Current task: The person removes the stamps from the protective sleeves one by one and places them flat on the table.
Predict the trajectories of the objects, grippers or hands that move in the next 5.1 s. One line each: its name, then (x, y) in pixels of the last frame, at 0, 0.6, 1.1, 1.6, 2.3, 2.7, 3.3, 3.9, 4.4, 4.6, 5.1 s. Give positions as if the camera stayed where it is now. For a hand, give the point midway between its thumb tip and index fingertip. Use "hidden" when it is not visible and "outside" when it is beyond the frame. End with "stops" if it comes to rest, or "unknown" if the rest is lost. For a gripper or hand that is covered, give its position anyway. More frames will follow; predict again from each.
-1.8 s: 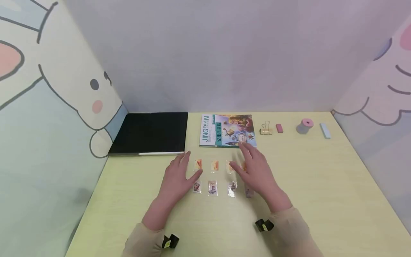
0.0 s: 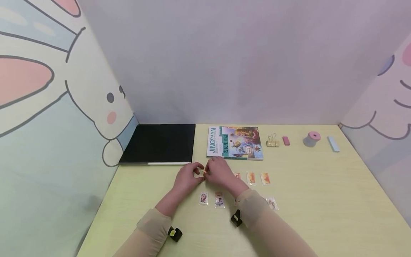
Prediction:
orange stamp: (205, 172) (207, 173) (210, 176) (211, 176) (217, 165) (206, 166) (202, 168) (201, 167) hidden hidden hidden
clear plastic sleeve: (205, 172) (207, 173) (210, 176) (210, 176) (204, 177) (204, 181) (203, 178) (204, 180) hidden hidden hidden
left hand: (203, 176) (205, 173) (210, 175) (211, 176) (201, 176) (199, 181) (198, 182) (200, 176) (220, 175) (220, 177) (220, 178)
right hand: (206, 175) (208, 172) (214, 174) (214, 175) (219, 163) (209, 168) (208, 172) (212, 165) (224, 175) (224, 176) (224, 178)

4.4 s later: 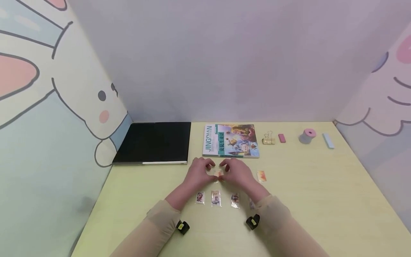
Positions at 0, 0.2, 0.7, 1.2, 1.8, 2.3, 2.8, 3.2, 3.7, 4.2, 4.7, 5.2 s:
orange stamp: (220, 174) (220, 174) (219, 174) (217, 175) (218, 169) (217, 172) (216, 174) (215, 174) (215, 174) (219, 172) (220, 161) (219, 166)
right hand: (220, 174) (221, 175) (221, 177) (220, 178) (219, 171) (219, 173) (219, 174) (219, 173) (218, 172) (222, 169) (225, 162) (222, 168)

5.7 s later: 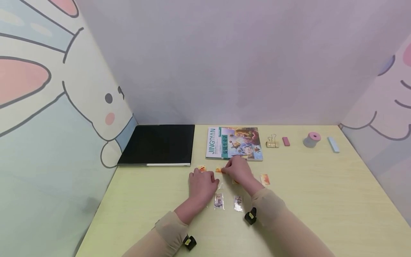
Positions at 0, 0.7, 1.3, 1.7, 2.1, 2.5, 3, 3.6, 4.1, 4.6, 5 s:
orange stamp: (235, 181) (235, 181) (235, 181) (236, 178) (237, 176) (237, 178) (235, 169) (235, 170) (234, 171) (233, 171) (237, 171)
clear plastic sleeve: (235, 181) (235, 181) (235, 181) (236, 178) (237, 176) (237, 178) (235, 169) (235, 170) (234, 171) (233, 171) (232, 174)
left hand: (216, 185) (222, 178) (235, 179) (235, 179) (235, 179) (234, 178) (232, 169) (231, 170) stops
right hand: (224, 173) (231, 167) (240, 177) (238, 179) (238, 179) (239, 177) (240, 167) (240, 170) stops

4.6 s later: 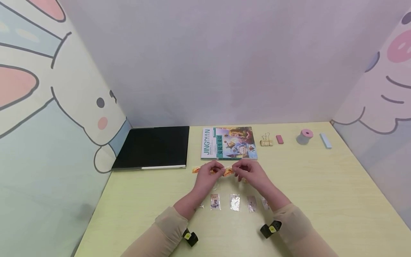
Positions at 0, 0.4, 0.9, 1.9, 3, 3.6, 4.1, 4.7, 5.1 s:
orange stamp: (228, 171) (232, 171) (238, 163) (228, 171) hidden hidden hidden hidden hidden
clear plastic sleeve: (228, 171) (227, 174) (229, 182) (229, 183) hidden hidden hidden hidden hidden
left hand: (225, 171) (227, 173) (226, 182) (227, 189) (236, 180) (244, 179) stops
right hand: (233, 171) (235, 170) (241, 162) (234, 174) (243, 170) (249, 178) stops

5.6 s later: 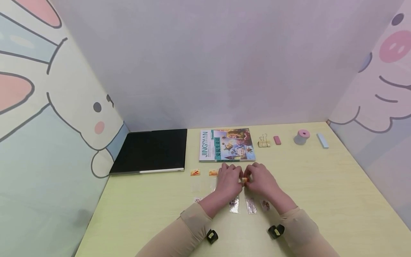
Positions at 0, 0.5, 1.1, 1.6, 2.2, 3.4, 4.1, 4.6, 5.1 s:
orange stamp: (244, 180) (245, 172) (241, 174) (240, 173) (250, 168) (240, 172) stops
clear plastic sleeve: (244, 180) (245, 172) (241, 174) (240, 173) (239, 179) (242, 183) hidden hidden hidden
left hand: (243, 183) (243, 174) (241, 171) (241, 172) (239, 177) (238, 187) (248, 178) (259, 179) (260, 181)
right hand: (247, 183) (245, 175) (245, 173) (242, 174) (253, 166) (247, 175) (255, 171) (263, 179) (263, 180)

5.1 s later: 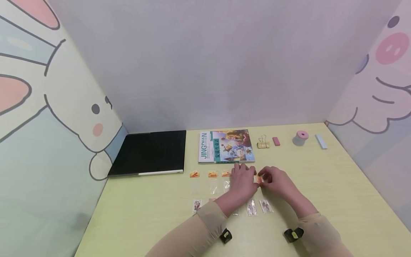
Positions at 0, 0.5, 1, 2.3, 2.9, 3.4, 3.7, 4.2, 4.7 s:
orange stamp: (259, 179) (259, 178) (255, 176) (250, 178) (250, 181) (252, 180) (263, 171) (263, 165) (259, 170)
clear plastic sleeve: (259, 179) (259, 178) (255, 176) (250, 178) (250, 181) (251, 180) (250, 179) (259, 183) (262, 186)
left hand: (259, 182) (260, 179) (256, 175) (252, 176) (254, 177) (252, 178) (250, 177) (259, 180) (257, 186)
right hand: (262, 181) (262, 180) (261, 175) (258, 178) (256, 181) (259, 179) (270, 171) (272, 167) (268, 171)

